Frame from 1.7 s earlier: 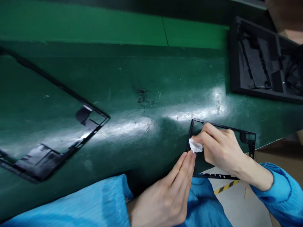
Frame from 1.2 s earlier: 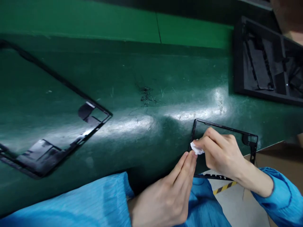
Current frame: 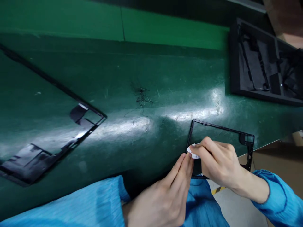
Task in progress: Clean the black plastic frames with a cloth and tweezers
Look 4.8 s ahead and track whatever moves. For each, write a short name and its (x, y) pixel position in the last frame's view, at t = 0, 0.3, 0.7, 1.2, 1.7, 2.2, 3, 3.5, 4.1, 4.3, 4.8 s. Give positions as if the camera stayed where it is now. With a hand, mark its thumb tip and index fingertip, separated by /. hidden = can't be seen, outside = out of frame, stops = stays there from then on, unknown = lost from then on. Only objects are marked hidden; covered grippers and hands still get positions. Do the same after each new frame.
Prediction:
small white cloth: (193, 151) (196, 140) (194, 150) (197, 129) (196, 140) (193, 155) (194, 156) (195, 150) (194, 154) (194, 152) (194, 155)
left hand: (189, 192)/(195, 168) (189, 193)/(194, 168) (188, 193)/(195, 168) (187, 193)/(196, 167) (190, 207)/(196, 179) (189, 206)/(195, 180) stops
right hand: (200, 146)/(194, 149) (203, 132)/(197, 137) (202, 144)/(194, 147) (205, 122)/(201, 128) (203, 131)/(198, 137) (199, 147)/(194, 151) (201, 148)/(194, 152) (203, 146)/(196, 150) (200, 149)/(194, 152) stops

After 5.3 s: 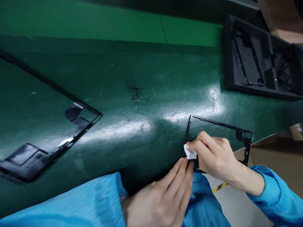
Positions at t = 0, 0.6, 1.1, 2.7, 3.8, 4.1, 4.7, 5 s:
small white cloth: (190, 151) (191, 150) (196, 161) hidden (189, 147) (188, 150) stops
left hand: (188, 198)/(193, 174) (189, 200)/(194, 176) (187, 180)/(192, 180) (193, 185)/(198, 152) (190, 167)/(196, 125) stops
right hand: (196, 141)/(192, 146) (200, 141)/(193, 146) (210, 156)/(207, 159) unknown

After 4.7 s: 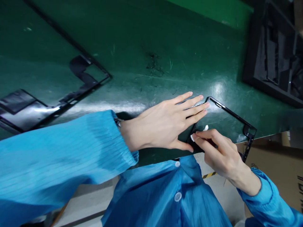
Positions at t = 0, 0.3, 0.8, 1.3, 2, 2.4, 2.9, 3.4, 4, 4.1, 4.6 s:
small white cloth: (194, 136) (195, 134) (197, 129) (196, 130) (192, 140) (196, 130) (198, 127) (194, 135) (192, 137) (190, 142) (192, 137)
right hand: (204, 136)/(195, 136) (205, 134)/(196, 135) (206, 133)/(197, 135) (203, 139)/(195, 140) (201, 141)/(193, 141) (202, 137)/(194, 140) (207, 128)/(199, 130) (202, 141)/(193, 145) (197, 146)/(190, 145) (198, 146)/(191, 146) (197, 145)/(191, 148)

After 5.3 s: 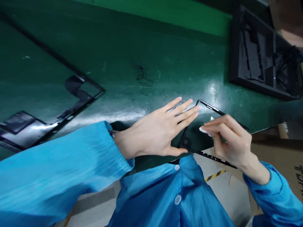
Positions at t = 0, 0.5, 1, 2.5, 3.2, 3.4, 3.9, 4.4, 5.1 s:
black plastic frame: (213, 134) (213, 148) (213, 146) (204, 159) stops
small white cloth: (204, 129) (205, 138) (206, 123) (189, 120) (188, 128) (189, 124) (189, 121) (189, 126) (188, 128)
left hand: (187, 150)/(199, 114) (180, 134)/(193, 120) (194, 175)/(201, 164) (189, 165)/(192, 152) (189, 165)/(193, 152) (190, 164)/(194, 151) (190, 165)/(193, 151) stops
right hand: (213, 127)/(201, 130) (209, 134)/(205, 136) (208, 120)/(208, 124) (195, 121)/(189, 124) (195, 125)/(191, 131) (196, 124)/(190, 129) (198, 124)/(189, 127) (198, 125)/(189, 127) (196, 126)/(188, 127)

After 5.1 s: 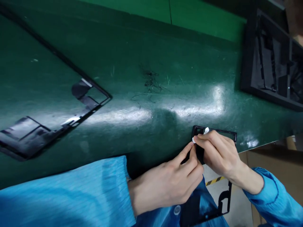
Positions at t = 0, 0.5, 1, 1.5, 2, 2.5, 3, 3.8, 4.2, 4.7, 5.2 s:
black plastic frame: (210, 176) (211, 176) (210, 175) (212, 175) (211, 175) (210, 176) (207, 173) (211, 160) (216, 159) stops
small white cloth: (196, 139) (197, 130) (196, 136) (196, 133) (196, 133) (201, 142) (231, 160) (224, 138) (213, 117) (209, 117) (209, 117)
left hand: (196, 179)/(197, 165) (195, 180)/(198, 164) (196, 179)/(198, 165) (196, 178)/(198, 164) (196, 178)/(197, 165) (196, 178)/(197, 165) (184, 177)/(193, 159) (199, 155)/(200, 147) (198, 135)/(201, 134) (199, 112)/(197, 114) (195, 113)/(193, 113)
right hand: (204, 138)/(196, 138) (204, 134)/(197, 136) (204, 138)/(196, 137) (201, 138)/(196, 136) (202, 136)/(196, 136) (210, 145)/(202, 145) (230, 153)/(225, 155) (227, 138)/(221, 136) (217, 118)/(212, 118) (216, 120)/(209, 118) (217, 120)/(209, 118)

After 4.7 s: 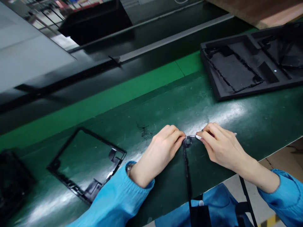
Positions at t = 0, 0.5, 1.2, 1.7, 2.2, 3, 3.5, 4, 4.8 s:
black plastic frame: (215, 180) (214, 180) (213, 179) (214, 180) (214, 180) (211, 182) (210, 180) (208, 179) (205, 180)
small white cloth: (199, 137) (198, 137) (199, 137) (198, 138) (199, 138) (200, 127) stops
pink tweezers: hidden hidden hidden hidden hidden (214, 120) (194, 143) (189, 149) (188, 148)
left hand: (184, 138)/(185, 139) (183, 139)/(183, 139) (182, 137)/(183, 138) (183, 139)/(183, 144) (167, 128)/(168, 133) (196, 199)/(195, 171) (196, 203)/(186, 170) (197, 202)/(184, 168) (195, 201)/(183, 169)
right hand: (206, 137)/(200, 137) (207, 137)/(200, 137) (210, 137)/(201, 138) (209, 136)/(201, 139) (210, 137)/(200, 138) (213, 122)/(203, 107) (190, 132)/(173, 123) (179, 145)/(170, 144) (179, 152)/(170, 151)

